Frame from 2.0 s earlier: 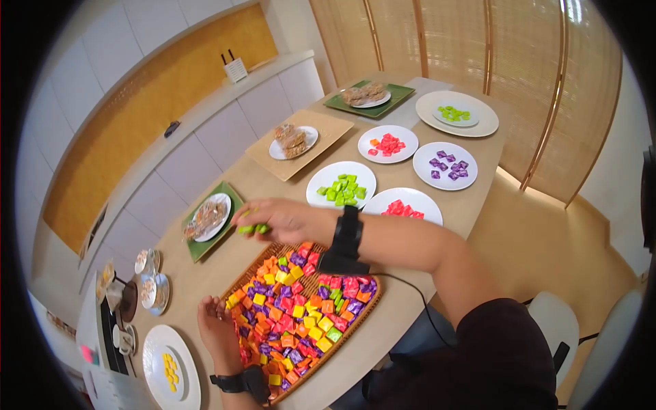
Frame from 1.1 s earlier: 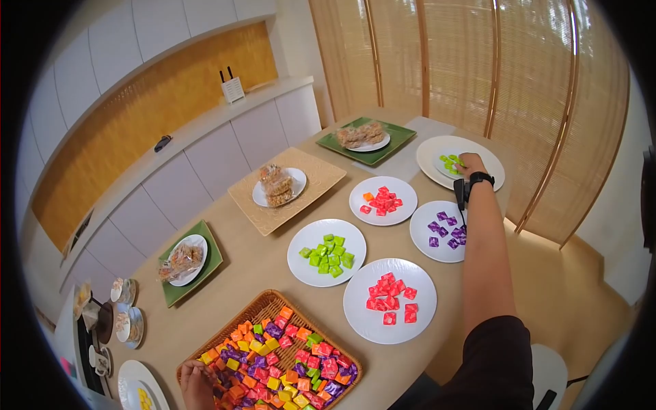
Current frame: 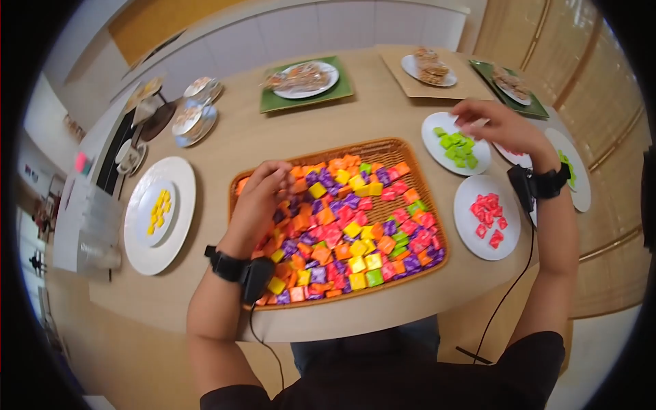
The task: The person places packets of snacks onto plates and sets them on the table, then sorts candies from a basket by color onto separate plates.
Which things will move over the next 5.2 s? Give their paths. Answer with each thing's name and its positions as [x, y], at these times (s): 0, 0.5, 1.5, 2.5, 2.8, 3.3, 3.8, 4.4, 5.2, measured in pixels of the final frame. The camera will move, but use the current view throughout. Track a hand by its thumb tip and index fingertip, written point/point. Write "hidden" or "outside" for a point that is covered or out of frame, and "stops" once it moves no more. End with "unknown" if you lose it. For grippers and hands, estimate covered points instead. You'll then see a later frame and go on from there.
handful of purple candies: hidden hidden [252, 187] [251, 190] [238, 186] [252, 187] [261, 188] [257, 189] [262, 186]
left hand: [278, 173]/[287, 170] [261, 163]/[276, 162] [256, 163]/[267, 166] [257, 163]/[277, 165] [237, 160]/[249, 165] [254, 166]/[265, 167] [265, 166]/[283, 168] [255, 164]/[271, 163] [255, 164]/[280, 164]
right hand: [467, 133]/[459, 119] [381, 180]/[371, 167] [308, 188]/[297, 171] [306, 161]/[304, 154] [322, 188]/[315, 176] [324, 185]/[321, 173] [296, 157]/[291, 149] [318, 173]/[313, 162] [330, 195]/[333, 187]

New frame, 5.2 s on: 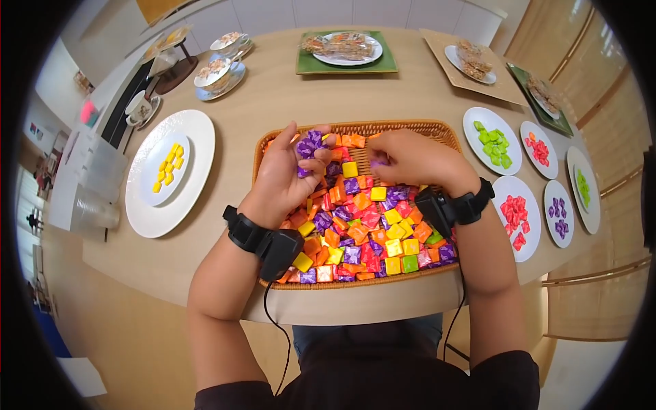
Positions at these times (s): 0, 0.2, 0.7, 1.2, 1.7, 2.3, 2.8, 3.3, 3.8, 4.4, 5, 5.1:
handful of purple candies: [309, 148] [318, 155] [312, 138] [376, 123] [500, 176] [558, 213] stops
handful of yellow, red and purple candies: hidden hidden hidden hidden hidden hidden hidden hidden [347, 134] [322, 139] [298, 145] [299, 145]
left hand: [298, 123]/[326, 128] [304, 123]/[337, 136] [322, 124]/[328, 117] [309, 121]/[327, 115] [299, 128]/[306, 121] [298, 129]/[304, 120] [289, 123]/[297, 116] [290, 123]/[298, 116] [315, 128]/[342, 136] [298, 125]/[309, 122] stops
right hand: [376, 170]/[379, 161] [360, 131]/[351, 116] [344, 125]/[318, 150] [370, 97]/[362, 109] [542, 179]/[546, 181] [557, 180]/[558, 178] [438, 217]/[432, 199] [379, 175]/[366, 160] [356, 135]/[348, 120] [374, 177]/[370, 160] [386, 188]/[380, 168] [389, 188]/[382, 168]

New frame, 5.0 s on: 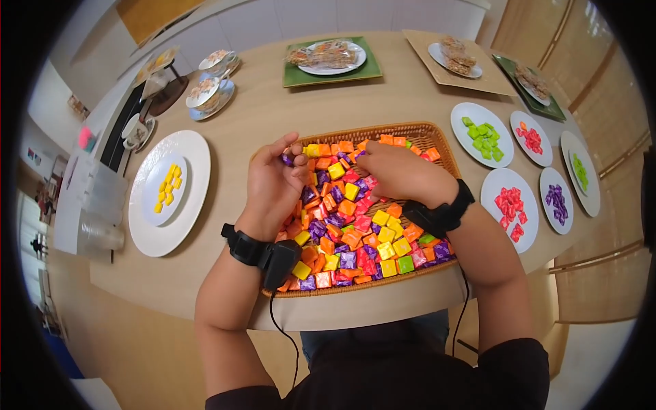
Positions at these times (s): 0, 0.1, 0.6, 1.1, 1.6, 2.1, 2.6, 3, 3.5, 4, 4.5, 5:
handful of yellow, red and purple candies: [287, 159] [288, 159] [303, 160] [292, 165] [289, 167] [296, 164] [295, 159] [305, 165] [286, 155] [322, 167] [305, 159] [321, 170]
left hand: [285, 145]/[298, 134] [285, 144]/[299, 135] [296, 143]/[318, 142] [292, 141]/[303, 142] [292, 140]/[300, 139] [294, 140]/[312, 141] [289, 140]/[308, 138] [296, 140]/[319, 145] [280, 135]/[294, 136] [304, 138]/[332, 147] [303, 144]/[316, 143] [312, 147]/[331, 156]
right hand: [377, 192]/[370, 174] [380, 192]/[372, 173] [357, 144]/[359, 133] [379, 161]/[371, 146] [394, 154]/[388, 148] [340, 164]/[328, 152] [356, 147]/[356, 137] [342, 138]/[343, 127] [363, 182]/[361, 173] [348, 137]/[346, 128] [390, 230]/[379, 207] [360, 200]/[360, 186]

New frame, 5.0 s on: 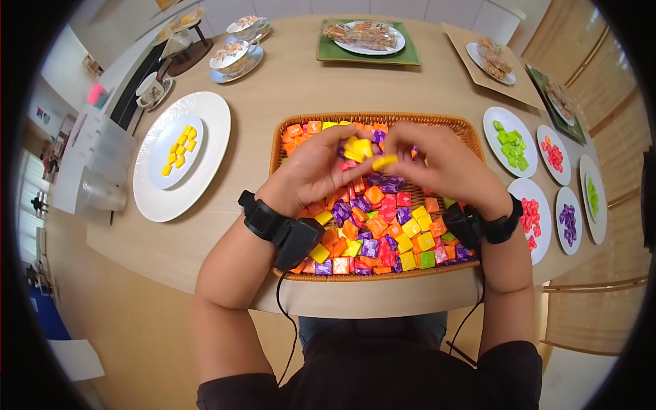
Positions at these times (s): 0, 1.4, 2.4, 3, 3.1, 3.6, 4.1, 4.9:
handful of yellow, red and purple candies: [357, 150] [352, 141] [350, 140] [353, 143] [351, 144] [224, 94] [162, 137] [173, 150]
left hand: [351, 124]/[369, 136] [347, 120]/[365, 130] [345, 118]/[365, 127] [347, 113]/[375, 125] [348, 116]/[372, 124] [232, 70]/[250, 64] [168, 136]/[169, 133] [175, 89]/[176, 91]
right hand: [397, 187]/[399, 172] [427, 225]/[423, 208] [434, 228]/[427, 215] [383, 133]/[380, 106] [380, 127]/[377, 103] [378, 151]/[378, 145] [373, 179]/[373, 168] [390, 173]/[391, 156]

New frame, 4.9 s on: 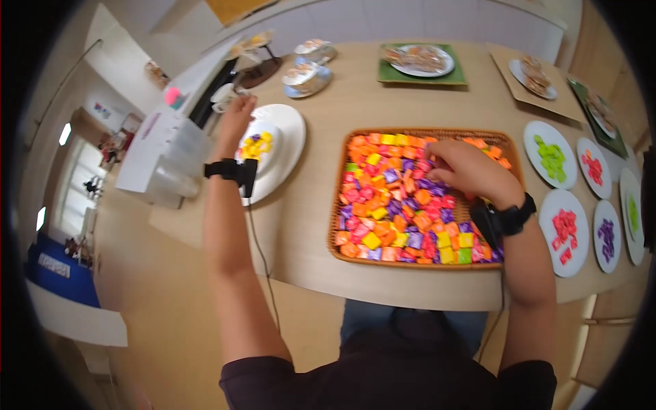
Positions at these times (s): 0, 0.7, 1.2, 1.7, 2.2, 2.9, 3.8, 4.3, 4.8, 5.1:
handful of yellow candies: hidden hidden [433, 149] [423, 138] [414, 130] [413, 135] [414, 141] [410, 129] [399, 125] [407, 133]
left hand: [256, 99]/[256, 101] [400, 104]/[409, 101] [427, 120]/[448, 137] [419, 119]/[428, 116] [409, 110]/[429, 121] [409, 112]/[428, 121] [420, 124]/[433, 126] [405, 111]/[425, 122] [393, 108]/[414, 109] [400, 109]/[419, 118]
right hand: [435, 176]/[436, 162] [443, 244]/[436, 226] [452, 149]/[458, 133] [464, 238]/[457, 226] [455, 182]/[457, 169] [460, 236]/[461, 225] [487, 177]/[489, 168] [441, 123]/[442, 111] [455, 151]/[449, 142] [444, 111]/[443, 97]

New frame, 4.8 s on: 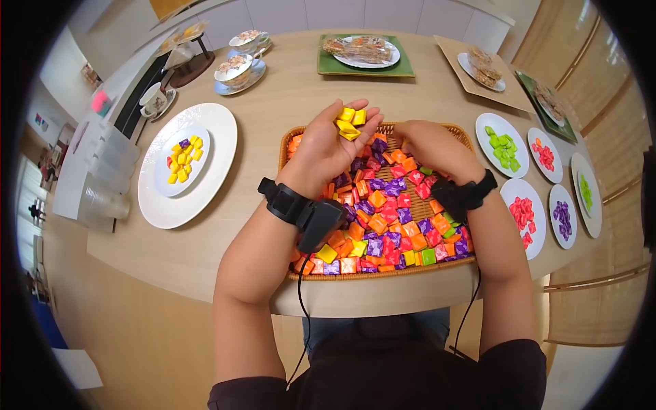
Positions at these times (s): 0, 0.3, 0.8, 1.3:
handful of yellow candies: [350, 122] [358, 131] [331, 100] hidden
left hand: [343, 103]/[367, 103] [351, 104]/[372, 113] [330, 77]/[345, 79] [191, 120]/[186, 121]
right hand: [409, 148]/[402, 138] [406, 107]/[404, 92] [404, 108]/[402, 100] [393, 134]/[391, 128]

